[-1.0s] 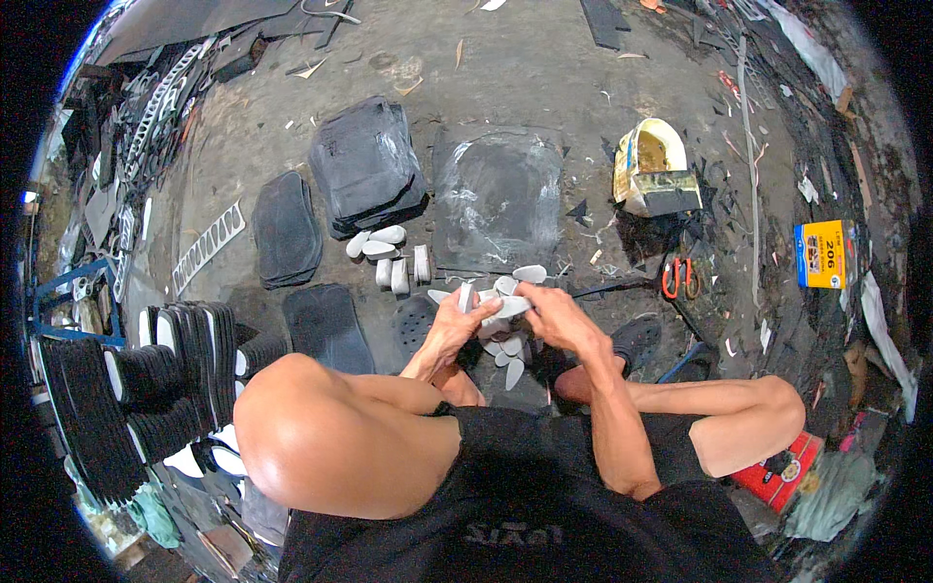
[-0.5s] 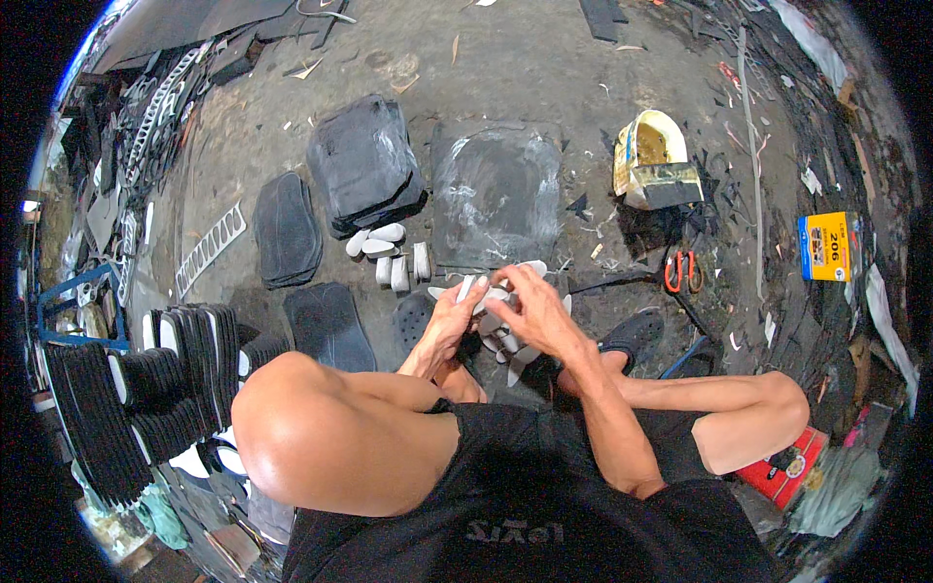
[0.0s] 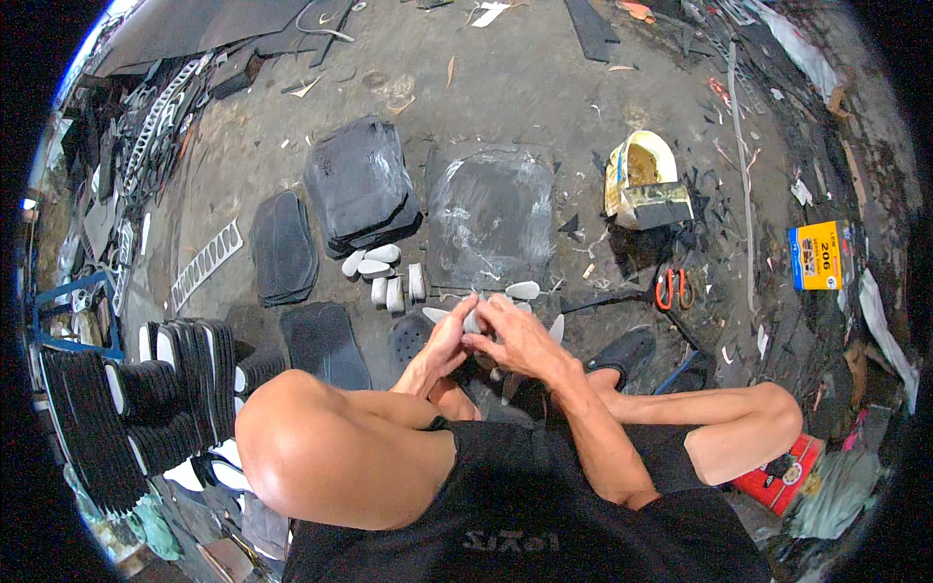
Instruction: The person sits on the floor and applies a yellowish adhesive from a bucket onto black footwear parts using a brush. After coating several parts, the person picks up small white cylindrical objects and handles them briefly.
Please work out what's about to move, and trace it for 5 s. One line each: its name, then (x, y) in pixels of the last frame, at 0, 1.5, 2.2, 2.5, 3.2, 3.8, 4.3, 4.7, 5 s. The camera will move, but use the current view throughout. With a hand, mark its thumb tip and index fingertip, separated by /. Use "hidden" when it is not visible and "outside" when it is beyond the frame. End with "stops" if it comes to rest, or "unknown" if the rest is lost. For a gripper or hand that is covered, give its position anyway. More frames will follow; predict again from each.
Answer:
left hand: (468, 296)/(489, 312) (471, 296)/(486, 313) (462, 299)/(474, 306) (456, 293)/(470, 307) (446, 294)/(463, 305) (476, 300)/(494, 307) (476, 303)/(471, 302) (447, 292)/(471, 287) (397, 277)/(446, 264)
right hand: (472, 337)/(484, 319) (488, 303)/(491, 282) (488, 315)/(489, 310) (520, 306)/(521, 295) (505, 313)/(503, 292) (488, 315)/(492, 304) (533, 296)/(535, 292) (490, 279)/(491, 272) (472, 288)/(468, 269)

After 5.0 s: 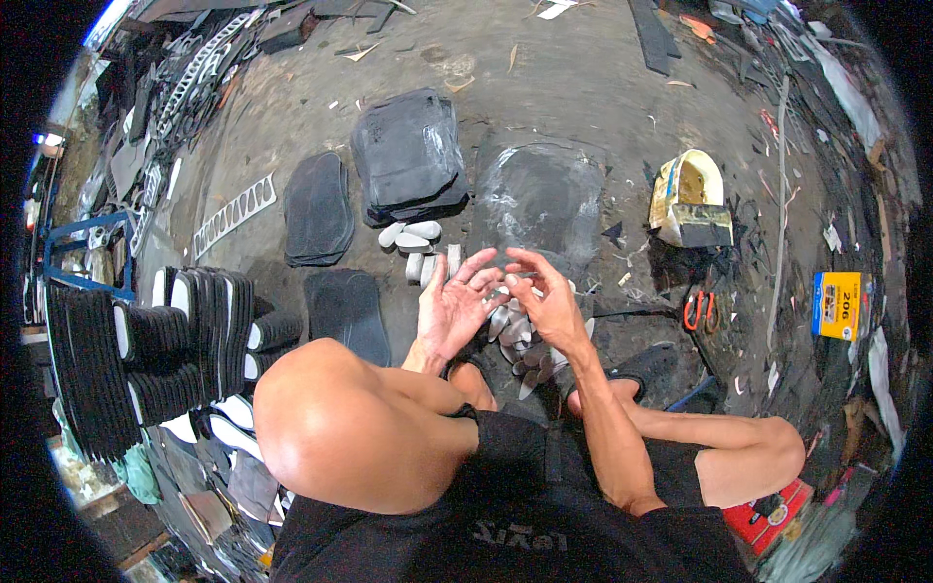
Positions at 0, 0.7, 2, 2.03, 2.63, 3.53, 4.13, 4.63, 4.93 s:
stack of small white oval pieces: (455, 259) (455, 259) (471, 281) (477, 284) (495, 292) (502, 298) (495, 307) (510, 308) (475, 298)
left hand: (439, 255)/(491, 249) (464, 270)/(516, 258) (466, 283)/(472, 273) (478, 283)/(484, 275) (491, 273)/(500, 300) (495, 278)/(505, 306) (497, 287)/(510, 303) (504, 281)/(522, 301) (466, 275)/(486, 290)
right hand: (514, 277)/(511, 258) (523, 244)/(523, 276) (472, 310)/(488, 273) (475, 315)/(494, 280) (501, 305)/(504, 301) (508, 308)/(515, 296) (500, 314)/(505, 303) (516, 289)/(518, 283) (540, 280)/(542, 272)

